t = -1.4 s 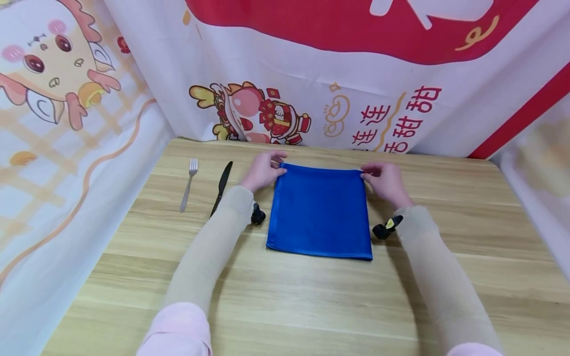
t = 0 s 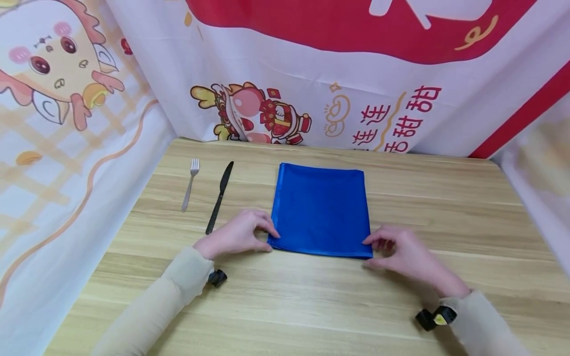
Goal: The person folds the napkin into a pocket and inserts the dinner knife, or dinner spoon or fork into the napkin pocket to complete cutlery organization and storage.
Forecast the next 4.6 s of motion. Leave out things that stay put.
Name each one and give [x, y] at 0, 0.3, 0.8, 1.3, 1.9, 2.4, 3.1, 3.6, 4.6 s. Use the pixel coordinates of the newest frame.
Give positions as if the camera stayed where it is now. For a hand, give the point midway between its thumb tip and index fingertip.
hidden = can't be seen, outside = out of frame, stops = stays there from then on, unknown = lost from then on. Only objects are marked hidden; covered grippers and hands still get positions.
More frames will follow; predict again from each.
blue cloth napkin: [322, 210] [323, 209] [326, 209] [326, 209] [326, 209] [326, 209] [325, 210] [328, 211] [335, 211]
left hand: [273, 243] [274, 243] [277, 232] [283, 179] [287, 156] [288, 162] [286, 169] [282, 172] [275, 213]
right hand: [360, 253] [365, 255] [368, 253] [374, 234] [372, 237] [370, 241] [370, 248] [381, 237] [382, 189]

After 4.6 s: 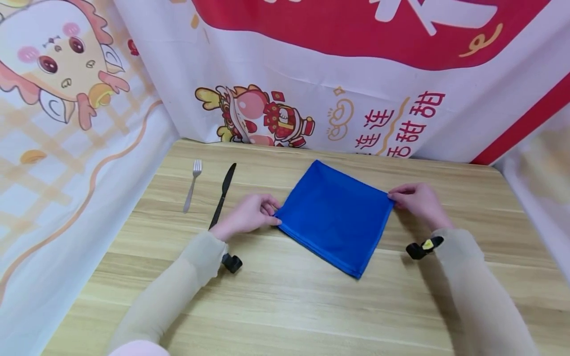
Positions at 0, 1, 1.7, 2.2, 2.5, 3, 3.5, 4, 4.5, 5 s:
blue cloth napkin: [337, 215] [326, 215] [326, 215] [325, 215] [326, 214] [326, 208] stops
left hand: [277, 215] [270, 230] [276, 171] [282, 168] [283, 171] [281, 166] [289, 164] [318, 193] [355, 240] [364, 247]
right hand: [384, 193] [364, 173] [374, 205] [372, 228] [370, 226] [369, 221] [372, 225] [375, 236] [372, 242] [371, 242]

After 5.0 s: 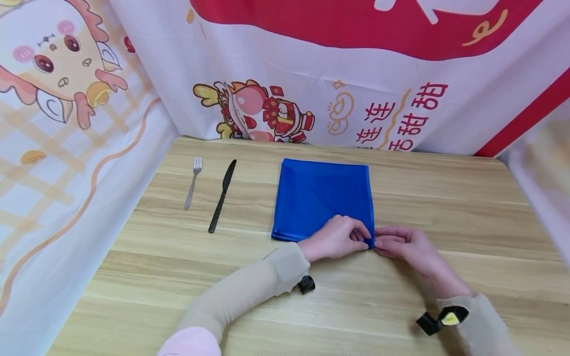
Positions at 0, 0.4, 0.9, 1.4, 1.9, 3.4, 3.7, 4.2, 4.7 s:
left hand: [365, 242] [365, 240] [366, 240] [365, 236] [363, 228] [301, 164] [293, 158] [284, 151] [282, 155]

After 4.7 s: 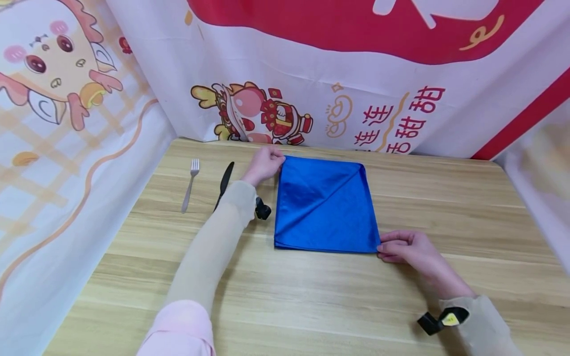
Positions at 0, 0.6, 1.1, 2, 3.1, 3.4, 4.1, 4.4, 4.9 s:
left hand: [280, 157] [280, 159] [272, 152] [273, 214] [270, 245] [270, 247] [268, 249] [266, 250] [272, 244]

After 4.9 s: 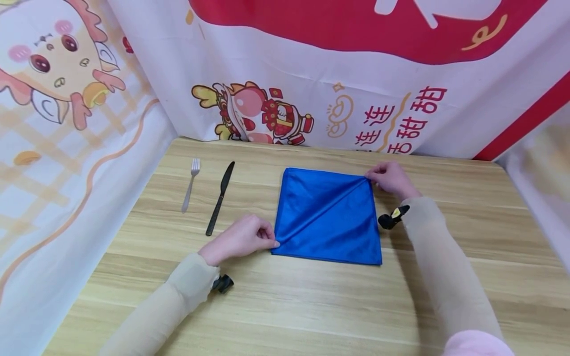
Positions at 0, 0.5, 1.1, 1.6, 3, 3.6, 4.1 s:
left hand: [272, 244] [274, 241] [271, 195] [277, 165] [287, 164] [284, 171] [284, 169]
right hand: [363, 173] [363, 172] [359, 170] [312, 210] [270, 247] [265, 253] [270, 250]

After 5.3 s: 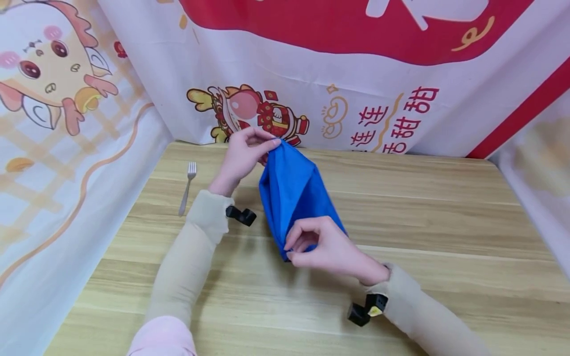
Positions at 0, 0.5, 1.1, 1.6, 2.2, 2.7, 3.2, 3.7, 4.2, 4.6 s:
blue cloth napkin: [296, 198] [263, 190] [326, 208] [340, 211] [342, 214] [336, 213] [338, 220] [337, 219] [334, 212] [334, 212]
left hand: [272, 138] [265, 100] [327, 141] [351, 164] [355, 168] [302, 158] [296, 174] [295, 173] [291, 166] [284, 167]
right hand: [284, 253] [285, 246] [366, 242] [381, 248] [390, 246] [382, 223] [383, 230] [369, 179] [366, 176] [373, 187]

